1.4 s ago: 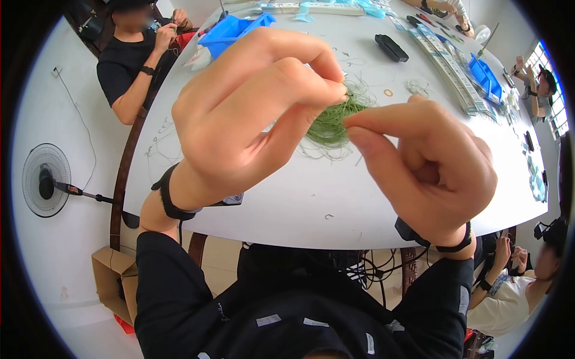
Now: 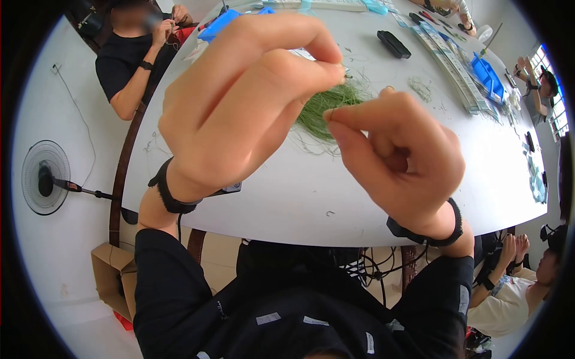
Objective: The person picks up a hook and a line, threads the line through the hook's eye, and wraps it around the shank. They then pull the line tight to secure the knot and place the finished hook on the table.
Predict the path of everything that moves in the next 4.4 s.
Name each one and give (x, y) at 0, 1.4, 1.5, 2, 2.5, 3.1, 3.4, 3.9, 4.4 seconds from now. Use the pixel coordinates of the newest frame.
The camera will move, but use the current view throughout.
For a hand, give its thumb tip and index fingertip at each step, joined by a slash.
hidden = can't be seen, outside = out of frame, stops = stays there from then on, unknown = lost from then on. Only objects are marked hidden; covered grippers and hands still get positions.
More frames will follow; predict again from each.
small dark fishing hook: (347, 77) (328, 57) hidden hidden hidden hidden hidden hidden hidden
strand of green fishing line: (340, 97) (324, 86) (340, 77) (377, 108) (367, 91) (351, 65) (348, 28) (353, 29) hidden
left hand: (311, 71)/(332, 61) (316, 66)/(307, 49) (330, 87)/(321, 65) (361, 161)/(376, 161) (318, 77)/(333, 73) (314, 52)/(326, 53) (287, 25)/(288, 14) (256, 15)/(265, 19) outside
right hand: (341, 127)/(347, 117) (323, 124)/(312, 143) (349, 75)/(347, 97) (367, 69)/(382, 64) (369, 92)/(360, 89) (378, 66)/(372, 70) (407, 47)/(402, 53) (486, 63)/(484, 84) (541, 74)/(546, 86)

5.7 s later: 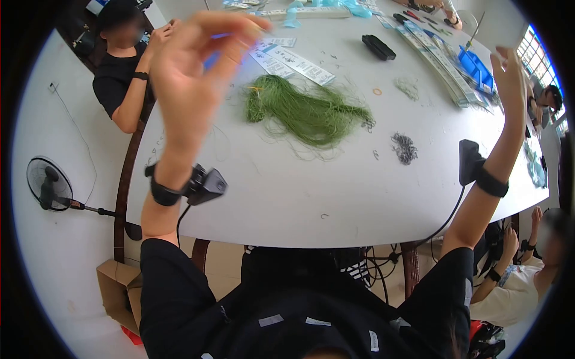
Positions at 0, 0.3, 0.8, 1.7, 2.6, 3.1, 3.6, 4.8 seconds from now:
strand of green fishing line: hidden (331, 86) (336, 99) (325, 96) (417, 108) (444, 119) (403, 126) (351, 85)
small dark fishing hook: (375, 153) (375, 153) (375, 153) (375, 153) (375, 153) (380, 154) (385, 116) (350, 89)
left hand: (252, 38)/(247, 28) (307, 96)/(294, 83) (314, 108)/(304, 87) (303, 105)/(294, 103) (349, 152)/(359, 146) (369, 153)/(378, 150) (377, 111)/(373, 114) (337, 91)/(329, 94)
right hand: (492, 45)/(490, 42) (379, 92)/(366, 81) (355, 105)/(356, 98) (348, 103)/(345, 92) (451, 36)/(456, 37) (497, 44)/(490, 42) (421, 92)/(429, 88) (362, 85)/(362, 75)

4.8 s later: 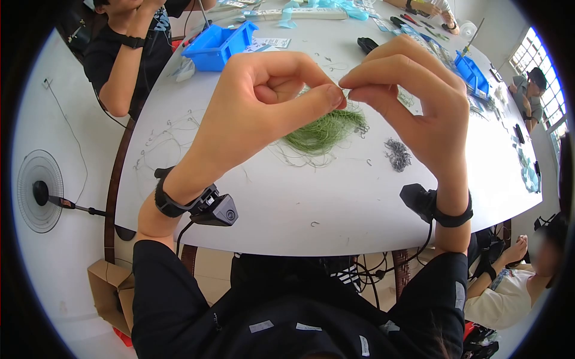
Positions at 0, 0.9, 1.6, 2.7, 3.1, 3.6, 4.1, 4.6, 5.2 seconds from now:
strand of green fishing line: (346, 93) (359, 72) (348, 82) (354, 85) (341, 88) (343, 86) (327, 93) (318, 102) (292, 45)
small dark fishing hook: (345, 99) (350, 75) hidden hidden hidden hidden hidden (326, 83) (293, 59)
left hand: (330, 99)/(321, 101) (325, 83)/(328, 69) (341, 81)/(345, 81) (327, 88)/(326, 79) (327, 90)/(326, 83) (332, 91)/(327, 82) (315, 73)/(308, 68) (311, 67)/(304, 65) (286, 38)/(285, 46)
right hand: (357, 93)/(358, 83) (373, 78)/(376, 66) (361, 84)/(365, 77) (360, 81)/(367, 56) (343, 94)/(355, 73) (352, 82)/(355, 73) (308, 118)/(278, 114) (291, 154)/(268, 165) (515, 68)/(516, 78)

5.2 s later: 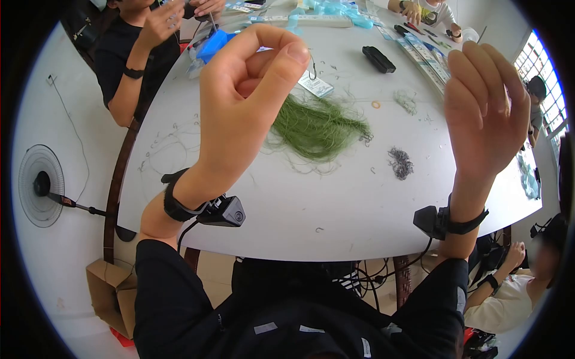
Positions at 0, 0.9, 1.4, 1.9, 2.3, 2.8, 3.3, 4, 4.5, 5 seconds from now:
strand of green fishing line: (312, 57) (375, 104) (383, 147) (386, 149) (348, 103) (382, 128) (380, 129) (356, 138) (372, 116) (339, 130)
small dark fishing hook: (313, 71) (349, 129) (370, 169) (375, 167) (347, 108) (350, 100) (348, 103) (362, 136) (362, 134) (367, 150)
left hand: (305, 49)/(303, 57) (326, 109)/(305, 92) (340, 142)/(353, 146) (347, 151)/(350, 153) (329, 113)/(325, 96) (335, 93)/(330, 87) (330, 93)/(322, 82) (341, 123)/(349, 118) (328, 115)/(345, 111) (328, 112)/(337, 104)
right hand: (515, 82)/(516, 91) (414, 113)/(416, 108) (400, 154)/(408, 138) (397, 159)/(411, 152) (347, 115)/(358, 114) (387, 150)/(399, 138) (373, 158)/(386, 151) (324, 137)/(330, 139) (395, 117)/(392, 108) (327, 156)/(335, 154)

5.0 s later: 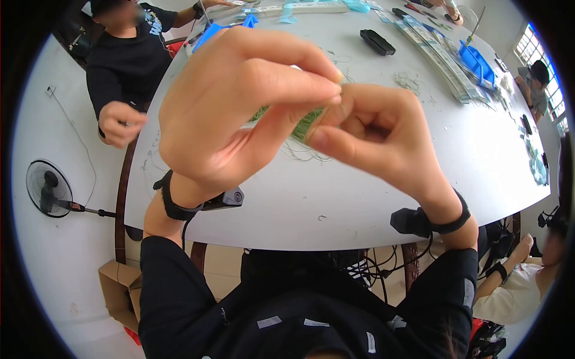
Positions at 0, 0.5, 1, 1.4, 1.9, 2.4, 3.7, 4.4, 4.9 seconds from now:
strand of green fishing line: (328, 112) (367, 127) (368, 115) (363, 109) (355, 102) (378, 103) (393, 111) (357, 133) (331, 148)
small dark fishing hook: (359, 131) (365, 151) (369, 137) (358, 129) (346, 105) (329, 87) (348, 128) hidden hidden
left hand: (315, 94)/(320, 84) (340, 133)/(349, 127) (334, 118)/(349, 111) (332, 114)/(333, 106) (325, 106)/(320, 99) (308, 83)/(299, 73) (328, 109)/(323, 103) (334, 135)/(330, 141) (308, 90)/(313, 90)
right hand: (318, 140)/(327, 139) (357, 85)/(355, 80) (388, 119)/(390, 110) (317, 130)/(322, 119) (349, 88)/(342, 95) (432, 95)/(410, 85) (473, 127)/(451, 99) (320, 126)/(327, 123) (330, 199)/(335, 186)

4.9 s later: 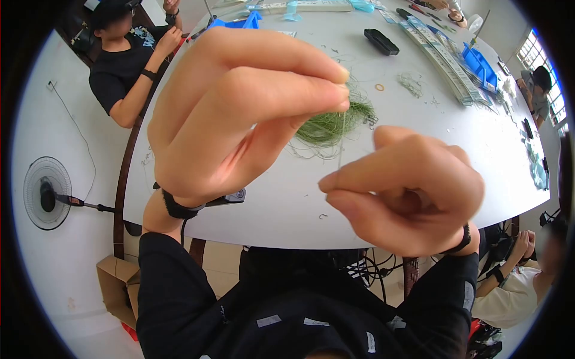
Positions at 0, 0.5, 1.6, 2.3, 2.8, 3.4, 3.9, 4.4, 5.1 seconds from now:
strand of green fishing line: (341, 144) (388, 116) (397, 130) (333, 145) (379, 139) (347, 131) (326, 127) (355, 148) (305, 75)
small dark fishing hook: hidden (373, 161) (368, 154) hidden hidden hidden (340, 114) (321, 84) (296, 49)
left hand: (319, 87)/(327, 86) (345, 136)/(351, 142) (344, 127)/(359, 125) (320, 101)/(324, 100) (340, 126)/(344, 124) (352, 136)/(360, 140) (325, 93)/(314, 83) (325, 107)/(325, 109) (277, 29)/(280, 22)
right hand: (337, 194)/(344, 181) (414, 79)/(408, 62) (444, 118)/(434, 99) (331, 192)/(329, 174) (411, 167)/(404, 143) (338, 126)/(340, 126) (326, 155)/(324, 155) (376, 208)/(377, 187) (318, 111)/(308, 152)

